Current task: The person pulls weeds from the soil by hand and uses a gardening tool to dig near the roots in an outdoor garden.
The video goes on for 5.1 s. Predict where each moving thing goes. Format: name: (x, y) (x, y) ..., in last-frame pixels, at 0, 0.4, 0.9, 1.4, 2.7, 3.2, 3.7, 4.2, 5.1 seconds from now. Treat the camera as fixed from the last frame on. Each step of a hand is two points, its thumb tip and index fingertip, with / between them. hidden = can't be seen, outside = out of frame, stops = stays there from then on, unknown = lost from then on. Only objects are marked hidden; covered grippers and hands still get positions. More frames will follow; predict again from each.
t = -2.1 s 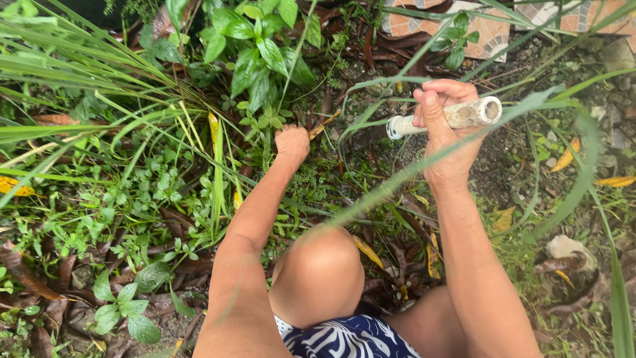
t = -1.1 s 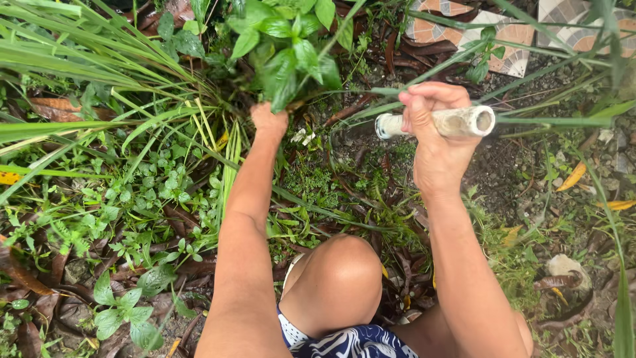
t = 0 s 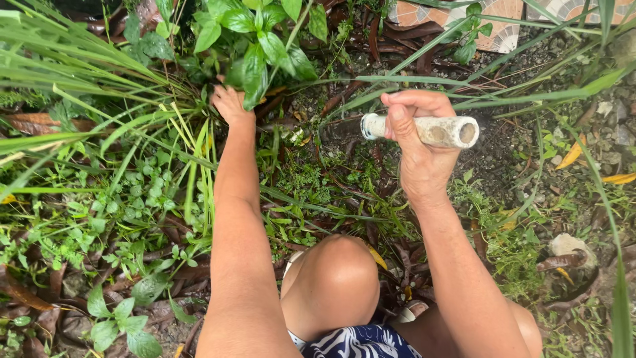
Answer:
machete with white pipe handle: (393, 127) (386, 128) (383, 135) (457, 161) outside outside (459, 143) (425, 131) (474, 148)
orange-brown dead leaf with weed scraps: (274, 92) (274, 92) (274, 92) (338, 152) outside (585, 343) (538, 307) stops
left hand: (250, 112)/(232, 86) (255, 105)/(246, 102) (280, 138)/(263, 114) (291, 147)/(289, 140) outside (446, 215)/(440, 201) (283, 141)/(287, 137) (308, 157)/(314, 151) (386, 174)/(387, 168)
right hand: (395, 110)/(401, 101) (390, 110)/(397, 101) (385, 119)/(390, 111) (480, 133)/(488, 128) outside outside (447, 113)/(458, 100) (422, 102)/(433, 89) (479, 126)/(488, 113)

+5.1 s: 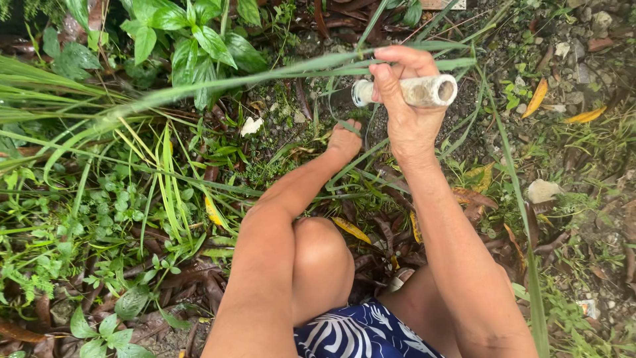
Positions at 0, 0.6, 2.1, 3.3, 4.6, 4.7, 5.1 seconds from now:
machete with white pipe handle: (382, 92) (364, 68) (324, 71) (334, 84) (392, 99) (391, 99) (381, 102)
left hand: (348, 144)/(349, 137) (273, 93)/(275, 87) (200, 100)/(193, 101) (227, 134)/(227, 138) (270, 128)/(270, 118) (261, 146)/(260, 140) (251, 185)/(250, 180)
right hand: (380, 68)/(387, 54) (362, 43)/(369, 29) (307, 55)/(315, 46) (315, 66)/(320, 57) (387, 79)/(394, 66) (385, 77)/(393, 69) (375, 78)/(384, 72)

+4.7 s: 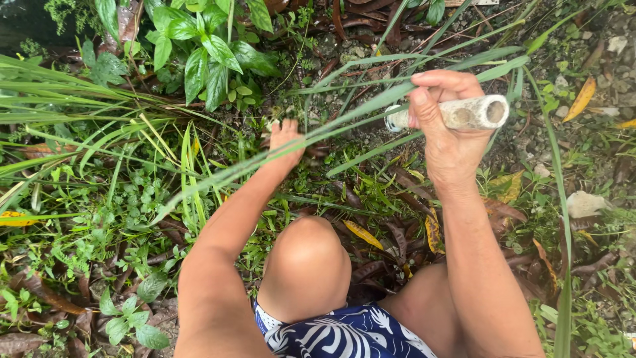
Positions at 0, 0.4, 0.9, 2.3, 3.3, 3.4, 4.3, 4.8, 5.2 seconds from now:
machete with white pipe handle: (418, 116) (408, 119) (343, 110) (330, 118) (373, 74) (376, 72) (360, 71) (357, 72) (365, 79)
bunch of leafy green weeds: (209, 70) (209, 70) (209, 70) (209, 70) (210, 43) (191, 40) (190, 107) (238, 120) (189, 64)
left hand: (292, 149)/(292, 144) (281, 187)/(280, 182) (216, 139)/(212, 139) (233, 160)/(228, 156) (273, 61)/(267, 61) (261, 68)/(255, 67) (255, 105)/(255, 105) (281, 139)/(278, 140) (278, 63)/(277, 54)
right hand: (413, 93)/(423, 85) (402, 95)/(412, 88) (347, 88)/(361, 73) (320, 96)/(333, 83) (366, 45)/(376, 31) (372, 41)/(384, 28) (346, 49)/(358, 34) (345, 51)/(354, 34) (353, 64)/(358, 50)

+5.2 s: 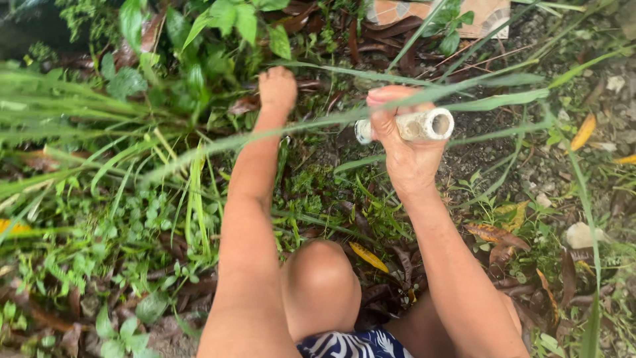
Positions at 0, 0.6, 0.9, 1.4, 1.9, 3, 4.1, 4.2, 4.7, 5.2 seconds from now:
machete with white pipe handle: (386, 129) (425, 101) (442, 138) (581, 254) hidden hidden hidden hidden hidden outside
bunch of leafy green weeds: (199, 89) (239, 58) (251, 77) (357, 166) hidden hidden hidden hidden hidden hidden
left hand: (286, 87)/(285, 78) (272, 89)/(271, 78) (276, 97)/(274, 90) (337, 155)/(326, 151) outside outside unknown
right hand: (374, 114)/(379, 100) (406, 87)/(409, 80) (407, 118)/(409, 110) (540, 215)/(554, 198) unknown

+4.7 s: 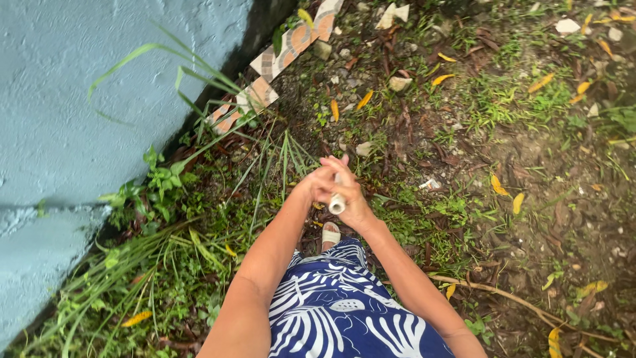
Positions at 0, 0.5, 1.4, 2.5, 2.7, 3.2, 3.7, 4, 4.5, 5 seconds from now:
machete with white pipe handle: (337, 199) (283, 221) (194, 260) (215, 150) (222, 182) (172, 140) (195, 181) (153, 163) (197, 199) (157, 190)
left hand: (347, 170)/(352, 164) (293, 202)/(292, 210) (204, 268)/(200, 267) (214, 163)/(212, 163) (209, 197)/(211, 194) (174, 148)/(169, 150) (185, 195)/(181, 189) (158, 174)/(155, 180) (191, 215)/(189, 210) (162, 199)/(162, 206)
right hand: (313, 203)/(309, 189) (303, 241)/(286, 216) (236, 276)/(226, 242) (239, 230)/(245, 205) (238, 230)/(244, 204) (237, 223)/(243, 197) (226, 221)/(229, 195) (224, 229)/(227, 203) (199, 214)/(199, 188) (202, 210)/(202, 184)

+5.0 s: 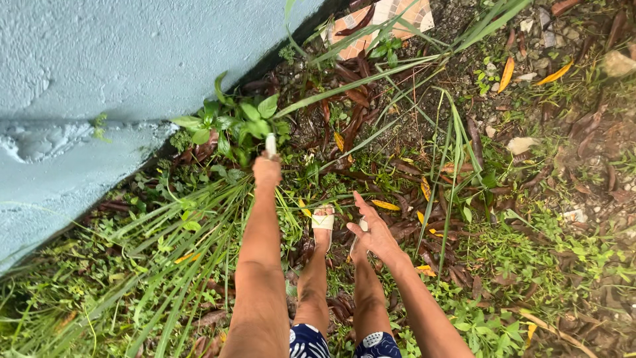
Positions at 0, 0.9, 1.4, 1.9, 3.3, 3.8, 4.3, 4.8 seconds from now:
machete with white pipe handle: (270, 142) (346, 129) (368, 123) (358, 138) (392, 204) (438, 226) (375, 221) (453, 249)
left hand: (274, 157)/(269, 161) (349, 150)/(337, 139) (352, 144)/(350, 131) (346, 158)/(343, 148) (386, 231)/(378, 210) (428, 241)/(424, 230) (372, 243)/(363, 229) (445, 268)/(441, 261)
right hand: (348, 227)/(355, 192) (370, 242)/(377, 229) (380, 238)/(389, 210) (382, 245)/(395, 213) (430, 262)/(449, 239) (430, 270)/(449, 248) (418, 280)/(442, 264) (455, 289)/(474, 270)

